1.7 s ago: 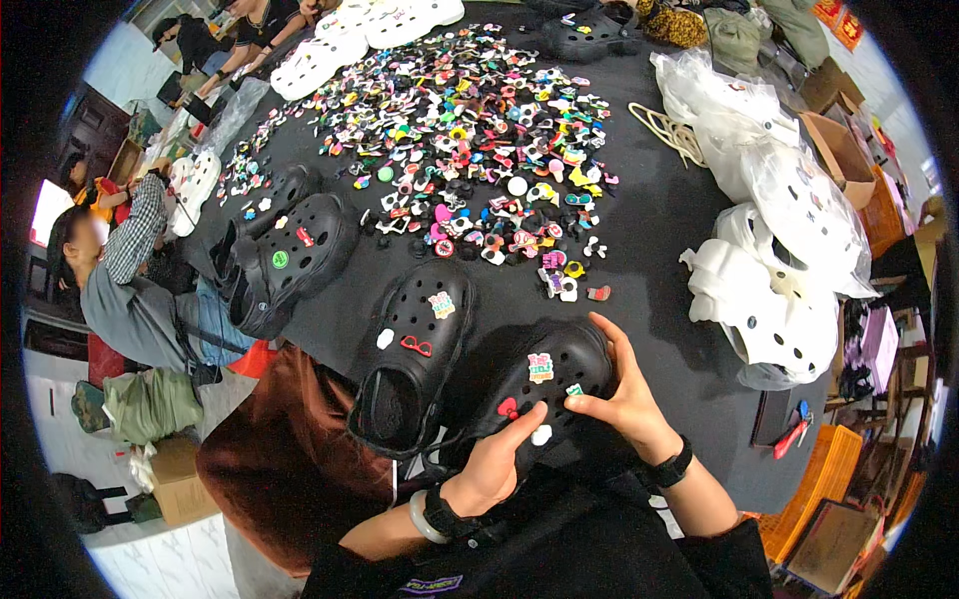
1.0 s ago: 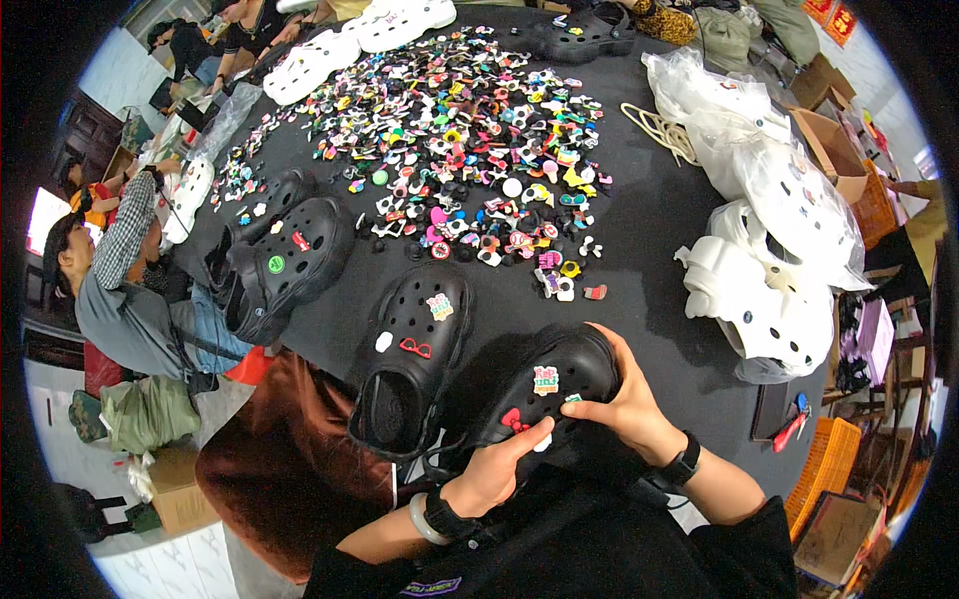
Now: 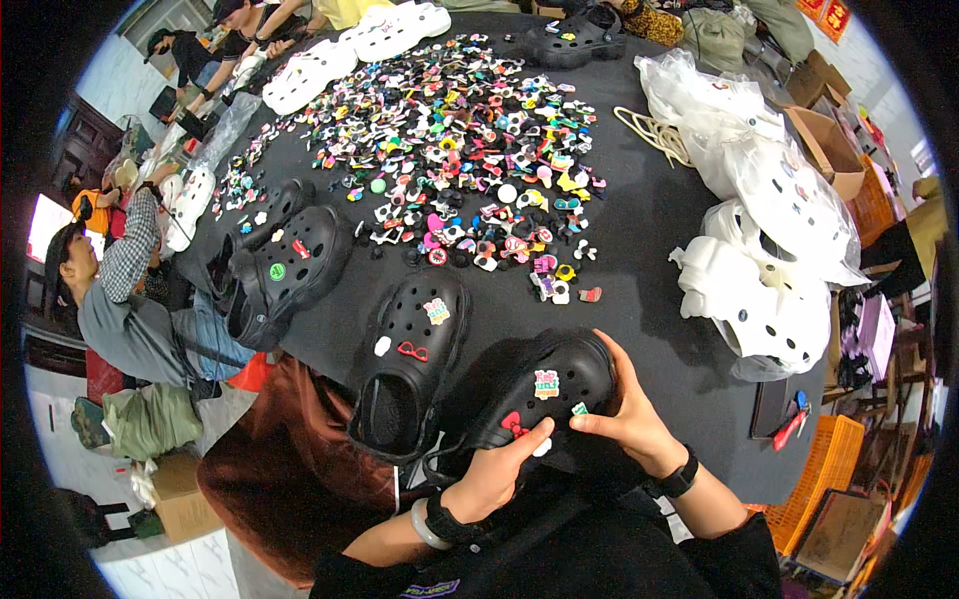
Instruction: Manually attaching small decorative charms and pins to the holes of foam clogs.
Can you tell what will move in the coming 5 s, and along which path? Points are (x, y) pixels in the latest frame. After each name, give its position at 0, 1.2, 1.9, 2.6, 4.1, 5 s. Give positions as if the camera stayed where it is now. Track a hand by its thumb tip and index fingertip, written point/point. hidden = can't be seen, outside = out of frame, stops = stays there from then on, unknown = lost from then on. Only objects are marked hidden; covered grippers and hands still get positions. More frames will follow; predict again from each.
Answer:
left hand: (548, 425)/(549, 400) (546, 428)/(549, 403) (551, 438)/(550, 406) (545, 444)/(551, 418) (545, 441)/(556, 426) (533, 426)/(551, 407)
right hand: (570, 426)/(597, 332) (563, 418)/(602, 334) (566, 418)/(593, 336) (565, 417)/(601, 343) (573, 425)/(586, 349) (563, 407)/(594, 346)

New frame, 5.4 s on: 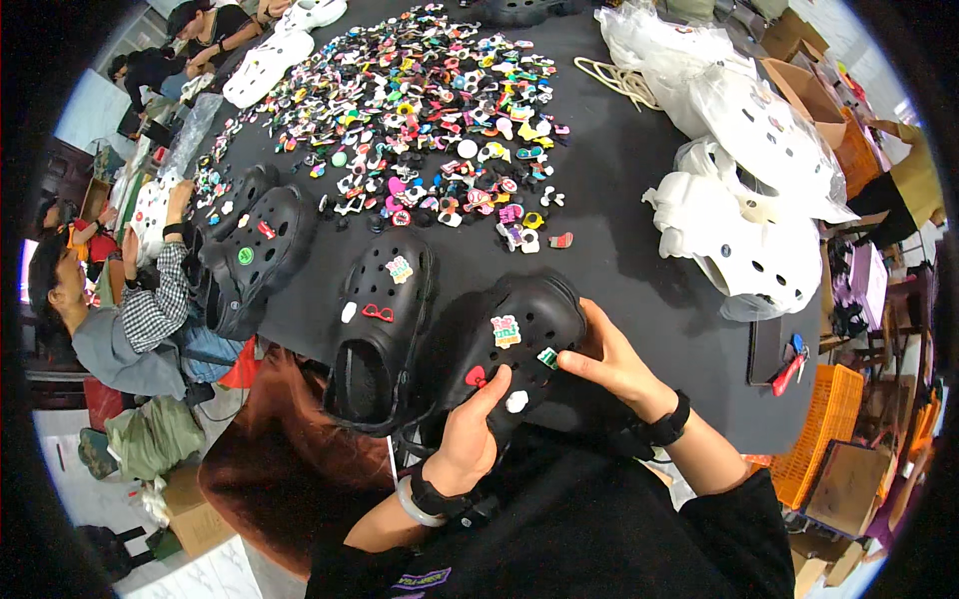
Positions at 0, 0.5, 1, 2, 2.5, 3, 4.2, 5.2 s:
left hand: (498, 368)/(517, 345) (507, 382)/(521, 353) (511, 378)/(520, 350) (515, 389)/(521, 360) (518, 389)/(529, 368) (518, 388)/(525, 361) (516, 389)/(533, 365) (488, 360)/(521, 345)
right hand: (557, 356)/(559, 302) (547, 362)/(577, 292) (558, 360)/(561, 295) (545, 367)/(566, 298) (552, 367)/(562, 303) (550, 374)/(568, 307) (553, 366)/(563, 301) (549, 364)/(563, 298)

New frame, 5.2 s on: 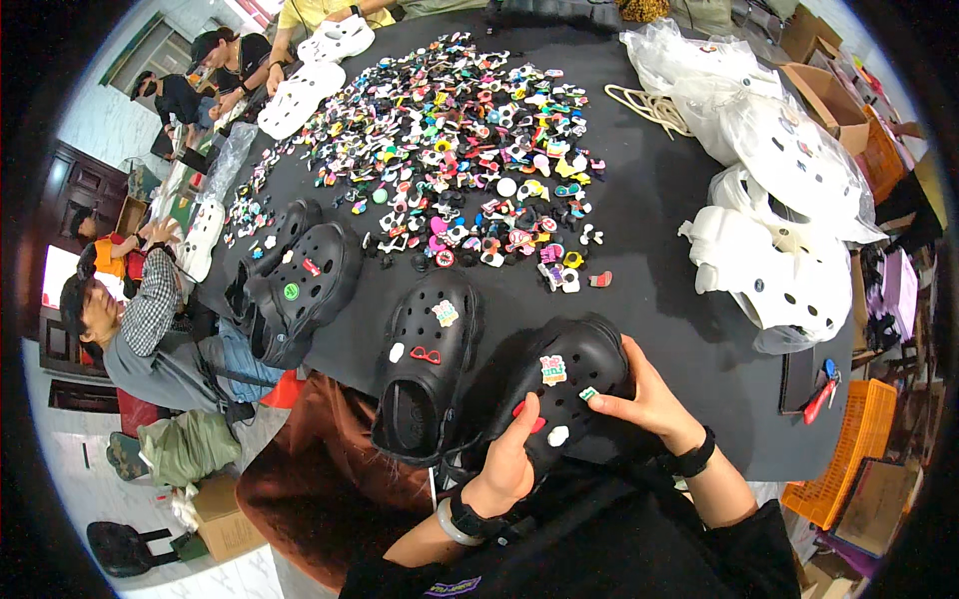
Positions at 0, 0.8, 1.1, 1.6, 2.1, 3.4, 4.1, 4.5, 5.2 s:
green rectangular lettered charm: (589, 395) (582, 383) (581, 381) (579, 381) (582, 381) (582, 383) (592, 393) (590, 384) (591, 366)
left hand: (530, 397)/(561, 382) (503, 376)/(553, 361) (501, 375)/(550, 359) unknown
right hand: (587, 402)/(602, 334) (600, 393)/(606, 322) (605, 378)/(603, 324) (605, 375)/(602, 328) (606, 374)/(600, 332) (606, 377)/(601, 335) (603, 379)/(605, 334) (605, 369)/(610, 317) (674, 330)/(646, 239)

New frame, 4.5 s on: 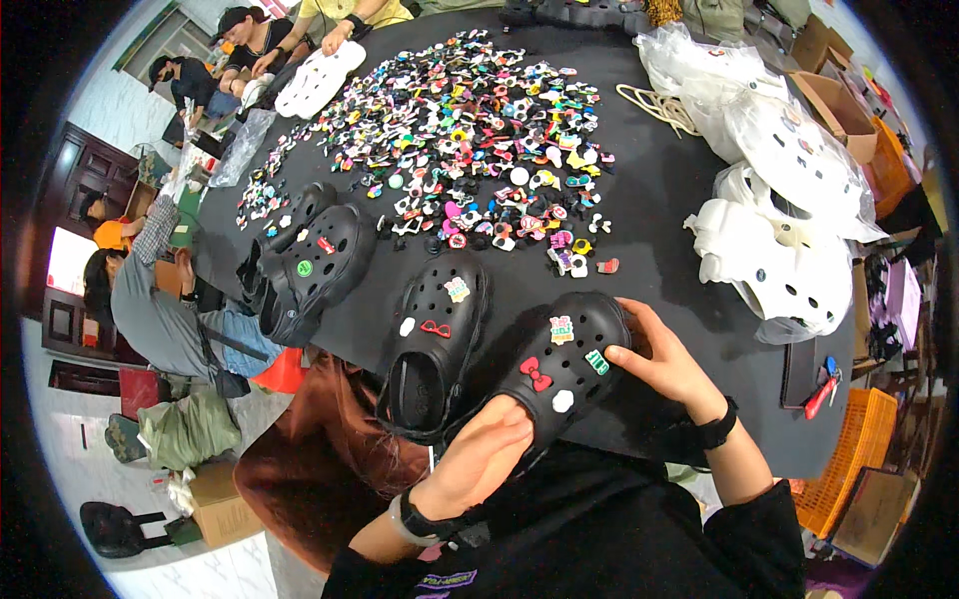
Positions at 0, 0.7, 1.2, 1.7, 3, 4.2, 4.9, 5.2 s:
black clog with red glasses charm: (435, 344) (435, 344) (436, 336) (435, 331) (434, 334) (435, 337) (427, 371) (437, 366)
small pink charm: hidden hidden hidden hidden (583, 213) (602, 189) (602, 205) (566, 293)
left hand: (527, 421)/(545, 375) (344, 384)/(393, 353) (404, 358)/(435, 339) (408, 357)/(411, 370) (391, 362)/(397, 385) (391, 355)/(400, 378) (388, 383)/(409, 368) (392, 393)/(421, 377)
right hand: (611, 351)/(616, 303) (678, 300)/(652, 218) (532, 224)/(522, 205) (557, 235)/(548, 221) (594, 207)/(582, 204) (621, 193)/(608, 178) (623, 205)/(606, 197) (590, 304)/(577, 291)

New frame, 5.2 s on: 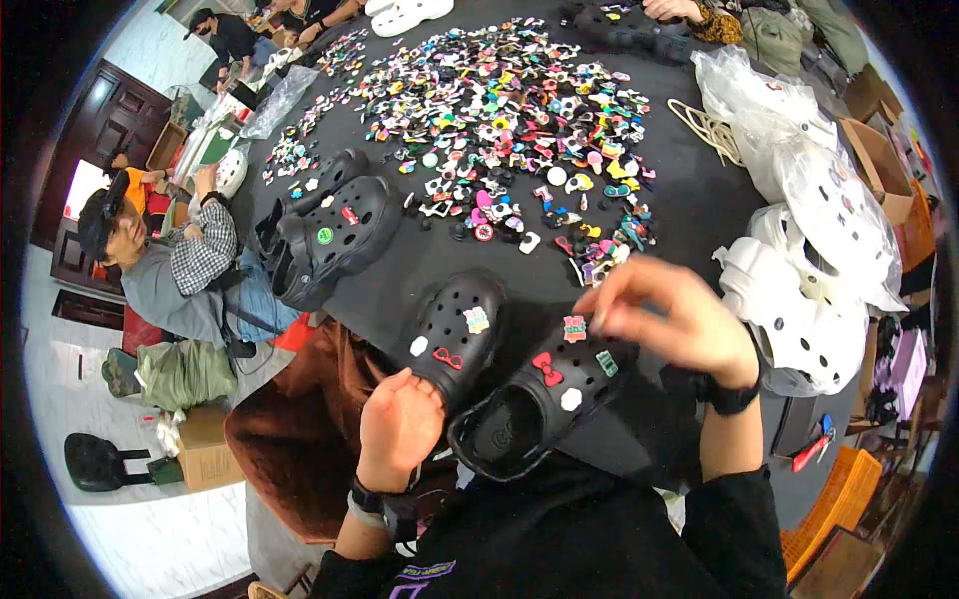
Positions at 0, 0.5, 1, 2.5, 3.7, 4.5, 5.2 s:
black clog with red bow charm: (545, 388) (562, 386) (655, 390) hidden hidden hidden hidden
black clog with red glasses charm: (445, 356) (472, 365) (494, 369) (520, 383) (531, 362) stops
green rectangular lettered charm: (607, 362) (612, 355) (715, 370) hidden hidden hidden hidden
left hand: (395, 376)/(427, 364) (412, 386)/(436, 381) (450, 385)/(456, 388) (523, 367)/(537, 352) (535, 406)/(547, 378) (531, 401)/(537, 388) (539, 408)/(544, 392)
right hand: (609, 326)/(599, 310) (553, 457)/(554, 448) (653, 448)/(652, 440) (542, 324)/(539, 319) (497, 374)/(474, 357) (584, 319)/(589, 346) (582, 321)/(584, 344)

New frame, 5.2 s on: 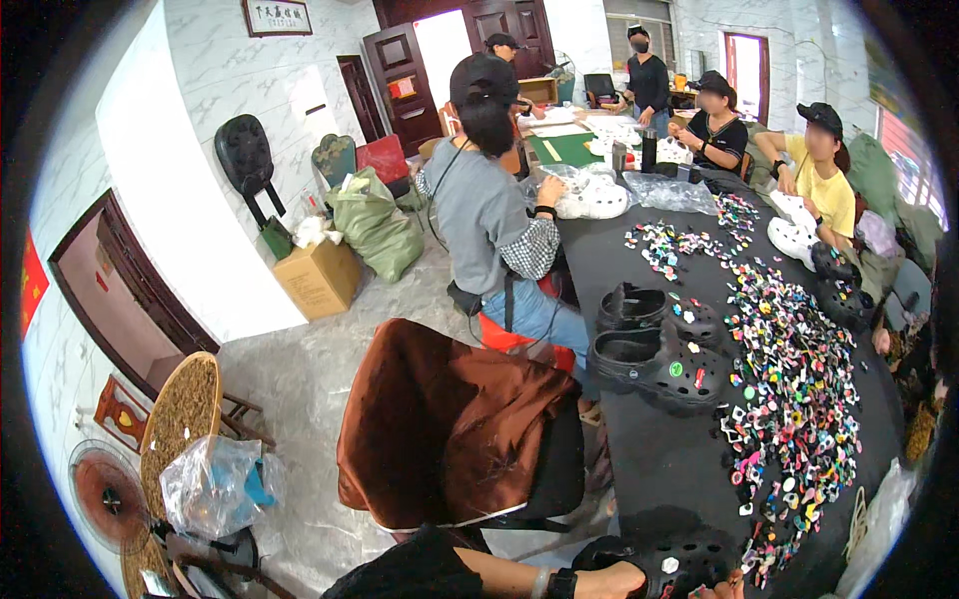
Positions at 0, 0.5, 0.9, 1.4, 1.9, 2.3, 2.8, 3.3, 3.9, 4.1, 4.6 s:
small pink charm: hidden hidden hidden hidden hidden hidden hidden hidden (739, 596) (708, 571) (694, 563)
left hand: (627, 594)/(640, 589) (630, 595)/(651, 587) (631, 593)/(653, 588) (660, 578)/(682, 573) (668, 574)/(692, 570) (670, 562)/(694, 556) (655, 576)/(684, 566) (658, 563)/(673, 560) (661, 546)/(679, 551) (663, 550)/(681, 555) (668, 555)/(685, 555)
right hand: (745, 580)/(737, 593) (739, 584)/(734, 584) (742, 579)/(733, 592) (739, 580)/(735, 574) (725, 580)/(718, 565) (730, 583)/(726, 565) (727, 583)/(722, 572) (733, 579)/(722, 571) (752, 598)/(745, 586) (712, 585)/(717, 575) (702, 570)/(707, 565)

